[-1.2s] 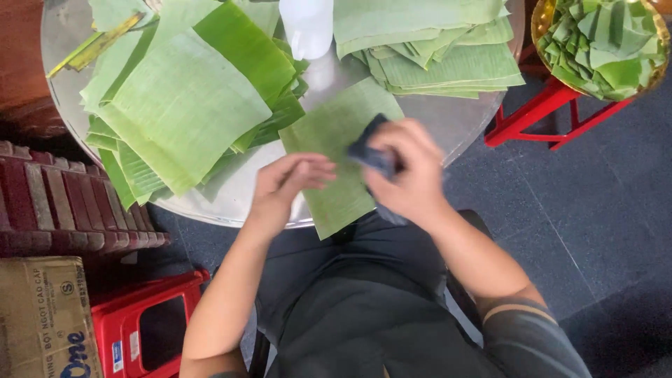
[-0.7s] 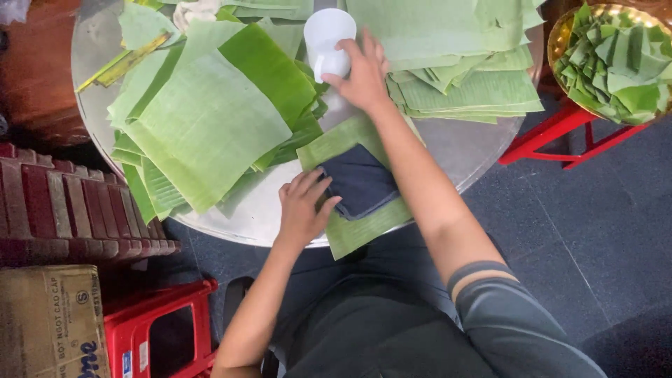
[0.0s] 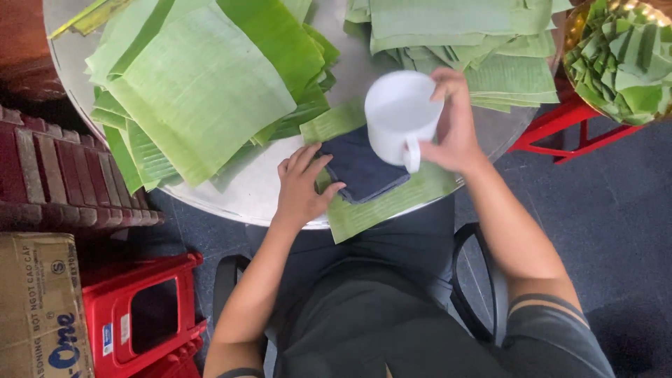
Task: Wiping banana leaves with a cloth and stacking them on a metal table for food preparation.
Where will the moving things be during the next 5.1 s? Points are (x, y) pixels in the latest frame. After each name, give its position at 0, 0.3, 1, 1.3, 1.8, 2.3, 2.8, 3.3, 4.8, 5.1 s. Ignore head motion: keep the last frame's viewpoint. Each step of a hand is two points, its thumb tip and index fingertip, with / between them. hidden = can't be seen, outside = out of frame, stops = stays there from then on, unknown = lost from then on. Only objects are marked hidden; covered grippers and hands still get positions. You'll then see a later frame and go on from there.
white plastic mug: (403, 118) (396, 155) (423, 163) (426, 171) (423, 169) (417, 132) (347, 1) (350, 25) stops
dark blue-gray cloth: (359, 167) (359, 167) (359, 167) (359, 167) (359, 167) (359, 167) (359, 167) (367, 165) (352, 189) (455, 151)
left hand: (344, 183)/(331, 158) (345, 183)/(330, 160) (343, 184)/(330, 159) (344, 184)/(330, 160) (344, 184)/(330, 160) (343, 184)/(330, 159) (329, 178)/(321, 148) (320, 185)/(308, 135) (317, 185)/(305, 136) (330, 194)/(322, 160)
right hand: (404, 142)/(433, 102) (390, 180)/(393, 128) (419, 191)/(424, 139) (421, 199)/(422, 147) (418, 199)/(418, 144) (416, 162)/(440, 119) (331, 22)/(364, 6) (348, 171)/(342, 154) (350, 193)/(347, 176) (456, 148)/(461, 136)

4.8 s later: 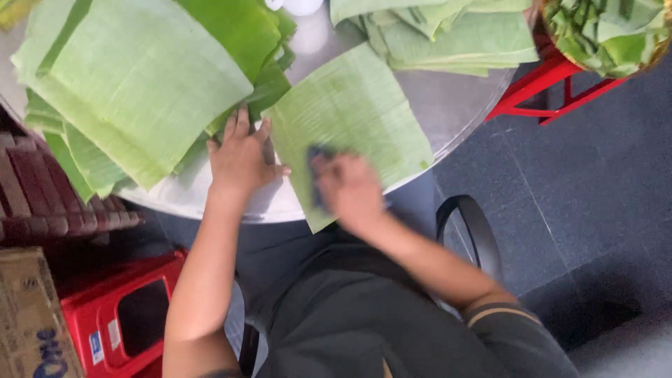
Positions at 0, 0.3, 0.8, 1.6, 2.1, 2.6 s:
dark blue-gray cloth: (323, 176) (429, 125) (560, 151) (352, 66) (332, 195) (490, 126)
square banana leaf piece: (348, 132) (348, 132) (368, 167) (348, 133) (348, 133) (258, 125)
left hand: (287, 176)/(268, 124) (300, 184)/(287, 149) (271, 192)/(287, 173) (271, 165)/(263, 151) (273, 168)/(252, 130) (120, 128)/(103, 117)
right hand: (323, 180)/(318, 163) (431, 121)/(435, 107) (572, 120)/(567, 104) (330, 70)/(333, 60) (332, 189)/(332, 175) (503, 119)/(508, 106)

